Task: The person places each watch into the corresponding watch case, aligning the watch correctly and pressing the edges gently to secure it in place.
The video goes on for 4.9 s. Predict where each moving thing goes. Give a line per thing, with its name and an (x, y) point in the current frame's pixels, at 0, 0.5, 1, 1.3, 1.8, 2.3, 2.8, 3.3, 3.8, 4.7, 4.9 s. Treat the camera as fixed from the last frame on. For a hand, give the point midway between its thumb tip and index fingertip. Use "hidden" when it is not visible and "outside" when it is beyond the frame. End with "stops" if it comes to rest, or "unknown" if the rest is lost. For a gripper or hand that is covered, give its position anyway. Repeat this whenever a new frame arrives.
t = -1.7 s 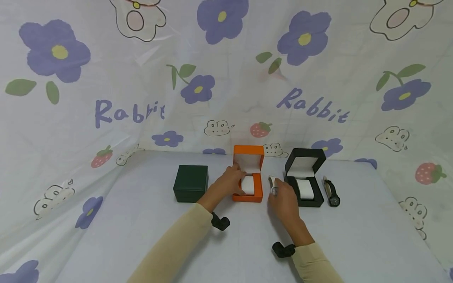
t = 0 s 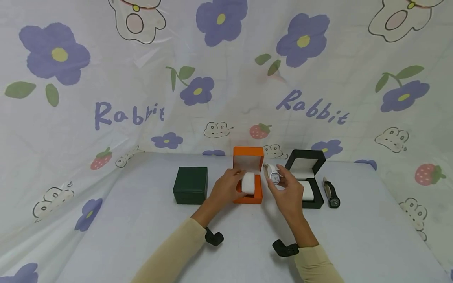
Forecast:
white wristwatch: (274, 176) (276, 174) (273, 171) (269, 170) (259, 175) (256, 177) (253, 178) (252, 177) (252, 176) (246, 176) (246, 177)
white watch cushion: (248, 183) (246, 179) (244, 177) (245, 179) (246, 181) (245, 180) (242, 179) stops
left hand: (248, 179) (247, 176) (245, 172) (246, 173) (247, 176) (246, 176) (245, 174) stops
right hand: (271, 170) (273, 167) (271, 164) (266, 163) (257, 169) (254, 172) stops

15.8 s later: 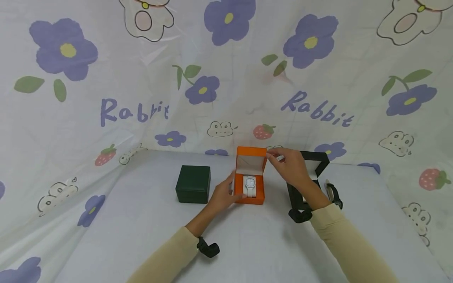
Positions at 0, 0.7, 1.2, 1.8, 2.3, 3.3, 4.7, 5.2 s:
right hand: (266, 153) (261, 145) (257, 146) (257, 149) (257, 155) (256, 160) (255, 167) (256, 170)

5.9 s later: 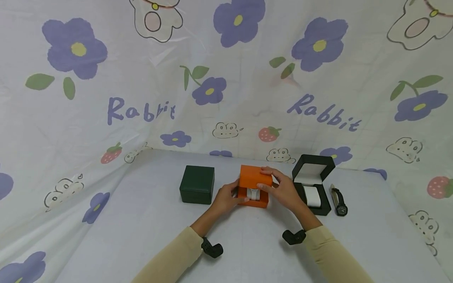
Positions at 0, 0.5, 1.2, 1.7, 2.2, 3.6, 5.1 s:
left hand: (247, 183) (246, 183) (246, 183) (247, 183) (246, 185) (258, 176) (293, 182)
right hand: (259, 174) (259, 178) (259, 182) (258, 183) (259, 185) (280, 182) (334, 184)

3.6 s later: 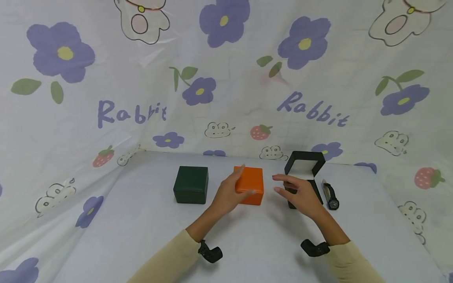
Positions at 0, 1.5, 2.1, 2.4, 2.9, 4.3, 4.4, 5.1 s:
black wristwatch: (331, 197) (331, 197) (331, 197) (331, 197) (332, 195) (331, 195) (331, 195) (337, 190)
left hand: (251, 174) (285, 179) (294, 182) (298, 183) (300, 185) (299, 190) (299, 190) (301, 185)
right hand: (272, 180) (324, 179) (332, 186) (330, 190) (327, 193) (326, 197) (326, 197) (332, 187)

